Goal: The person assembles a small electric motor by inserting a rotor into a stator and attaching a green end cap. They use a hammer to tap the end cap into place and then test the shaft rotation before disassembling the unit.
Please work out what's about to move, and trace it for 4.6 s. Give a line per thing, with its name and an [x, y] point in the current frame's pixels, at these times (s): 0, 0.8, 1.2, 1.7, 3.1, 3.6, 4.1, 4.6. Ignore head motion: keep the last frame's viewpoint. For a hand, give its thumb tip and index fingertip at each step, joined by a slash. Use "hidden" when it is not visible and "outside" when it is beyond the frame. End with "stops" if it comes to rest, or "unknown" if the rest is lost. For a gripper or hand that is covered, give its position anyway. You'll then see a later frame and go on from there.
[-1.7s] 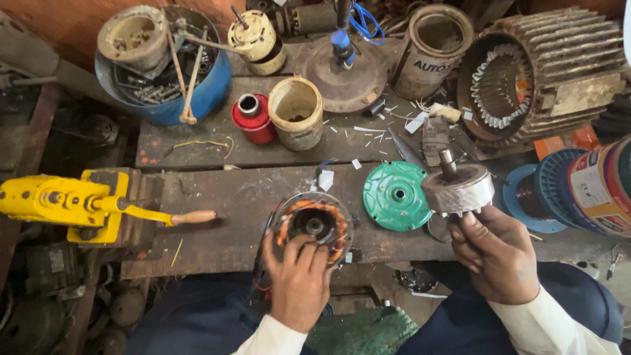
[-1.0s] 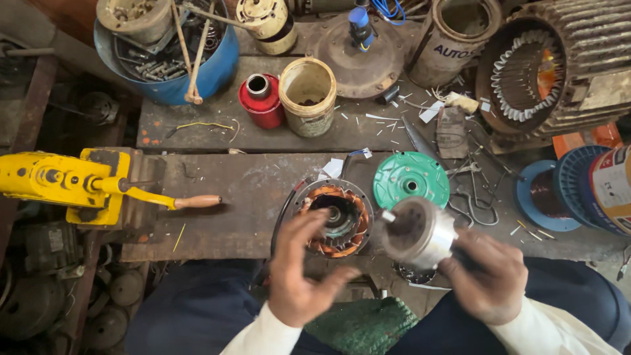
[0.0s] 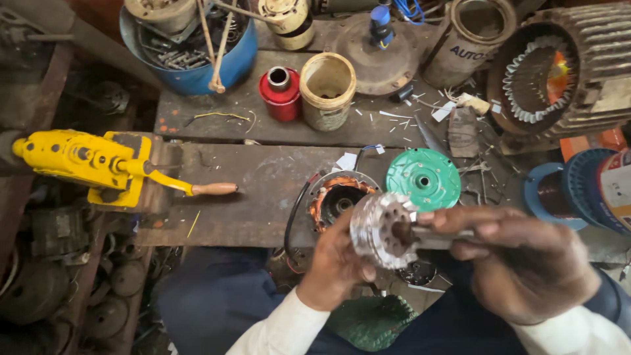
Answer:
silver motor rotor with shaft: [385, 231] [353, 212] [349, 208] [346, 207] stops
left hand: [376, 274]/[376, 198] [354, 255]/[315, 180] [354, 254]/[315, 179] [353, 254]/[316, 180] [340, 221]/[327, 170] [335, 195]/[326, 167] [331, 208]/[328, 161] [335, 215]/[329, 162]
right hand: [466, 240]/[485, 226] [399, 211]/[393, 198] [378, 209]/[381, 198] [354, 217]/[371, 201] [360, 248]/[366, 190] [352, 239]/[362, 195] [355, 248]/[365, 195] [359, 252]/[359, 189]

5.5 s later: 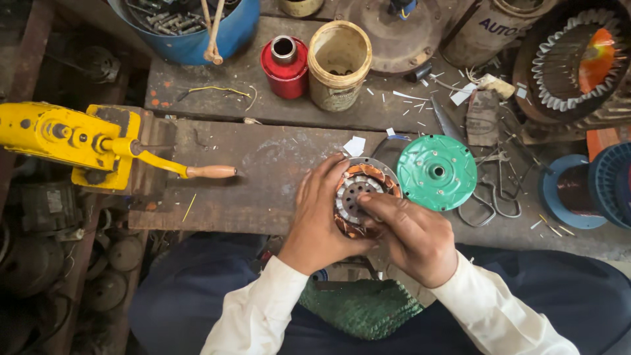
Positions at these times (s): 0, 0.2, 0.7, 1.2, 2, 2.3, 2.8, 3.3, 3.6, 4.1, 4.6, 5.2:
silver motor rotor with shaft: [360, 198] [364, 199] [361, 194] [358, 192] [362, 192] [361, 192] [360, 192] [363, 192] [362, 192] [361, 188] [362, 187] [370, 189]
copper-wound stator in green housing: [365, 197] [368, 198] [367, 193] [364, 189] [368, 189] [368, 189] [367, 187] [369, 188] [367, 188] [365, 185] stops
left hand: [373, 243]/[345, 159] [374, 240]/[349, 161] [379, 235]/[347, 154] [378, 230]/[341, 148] [381, 229]/[345, 151] [380, 228]/[346, 150] [381, 229]/[345, 152] [380, 228]/[345, 150] [379, 226]/[343, 150] [380, 225]/[344, 150] [374, 219]/[344, 149] [375, 216]/[345, 148]
right hand: [372, 221]/[368, 198] [378, 217]/[370, 200] [382, 205]/[380, 191] [375, 197]/[369, 174] [395, 197]/[383, 181] [393, 198]/[386, 181] [384, 199]/[383, 184] [374, 196]/[393, 180] [368, 210]/[383, 166] [376, 195]/[387, 178] [377, 200]/[366, 180] [382, 200]/[370, 164]

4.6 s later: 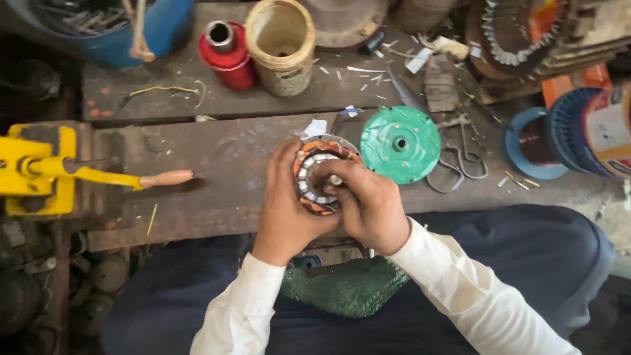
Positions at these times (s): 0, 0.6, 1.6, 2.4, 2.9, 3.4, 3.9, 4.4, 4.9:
right hand: [338, 188]/[321, 171] [341, 188]/[320, 154] [320, 208]/[348, 148] [316, 185]/[351, 134] [346, 183]/[329, 170] [325, 189]/[337, 167] [340, 185]/[326, 169] [332, 188]/[332, 150] [317, 206]/[348, 147]

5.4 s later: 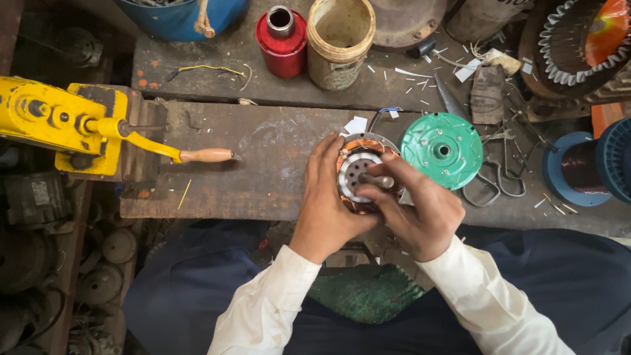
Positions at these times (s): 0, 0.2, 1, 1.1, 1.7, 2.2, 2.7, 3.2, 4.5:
right hand: [363, 184]/[391, 151] [361, 194]/[382, 152] [369, 186]/[385, 163] [354, 193]/[394, 148] [383, 180]/[396, 155] [388, 182]/[396, 145] [376, 183]/[387, 142] [371, 183]/[383, 142] [375, 182]/[389, 166]

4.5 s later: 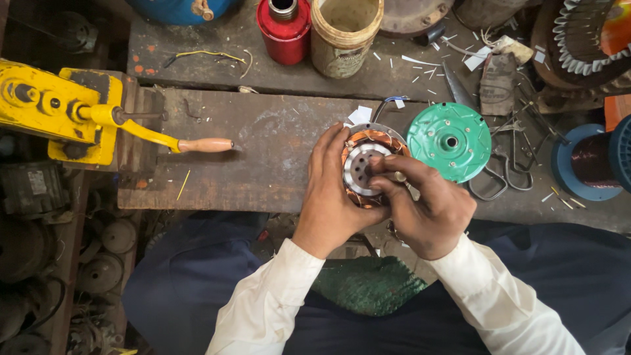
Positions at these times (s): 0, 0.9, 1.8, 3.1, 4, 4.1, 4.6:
copper-wound stator in green housing: [375, 166] [375, 165] [372, 165] [367, 165] [350, 119] [349, 120] [330, 164]
green motor end cap: [450, 142] [450, 142] [450, 142] [468, 124] [381, 168] [381, 170] [388, 170]
left hand: [387, 210]/[344, 128] [388, 210]/[345, 128] [390, 207]/[341, 126] [376, 217]/[331, 128] [373, 200]/[336, 131] [370, 207]/[339, 133] [308, 187]/[327, 127]
right hand: [379, 175]/[394, 160] [377, 179]/[400, 164] [397, 175]/[393, 158] [437, 160]/[498, 100] [351, 227]/[391, 139] [352, 234]/[387, 137] [366, 229]/[400, 142]

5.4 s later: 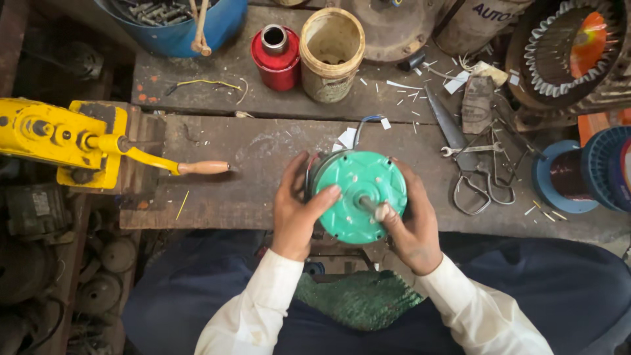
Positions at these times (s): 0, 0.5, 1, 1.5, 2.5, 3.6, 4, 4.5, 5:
silver motor rotor with shaft: [371, 206] [436, 278] [456, 274] [482, 270] [371, 252] [388, 304] [388, 304] [407, 283] [379, 280]
copper-wound stator in green housing: [315, 179] [372, 205] [423, 240] [388, 223] [301, 179] [318, 189] [321, 192] [323, 196] [310, 186]
green motor end cap: [361, 196] [408, 235] [487, 238] [436, 245] [342, 222] [352, 252] [360, 254] [372, 244] [348, 242]
left hand: [336, 192]/[308, 152] [380, 300]/[318, 188] [429, 304]/[436, 279] [397, 291]/[357, 199] [260, 227]/[295, 170] [261, 239]/[303, 182] [263, 239]/[307, 173] [283, 250]/[293, 178] [258, 235]/[293, 173]
right hand: [379, 207]/[396, 164] [470, 224]/[414, 157] [416, 195]/[366, 196] [496, 202]/[410, 169] [321, 275]/[339, 212] [340, 307]/[361, 257] [355, 319]/[364, 265] [354, 298]/[390, 247] [319, 303]/[366, 244]

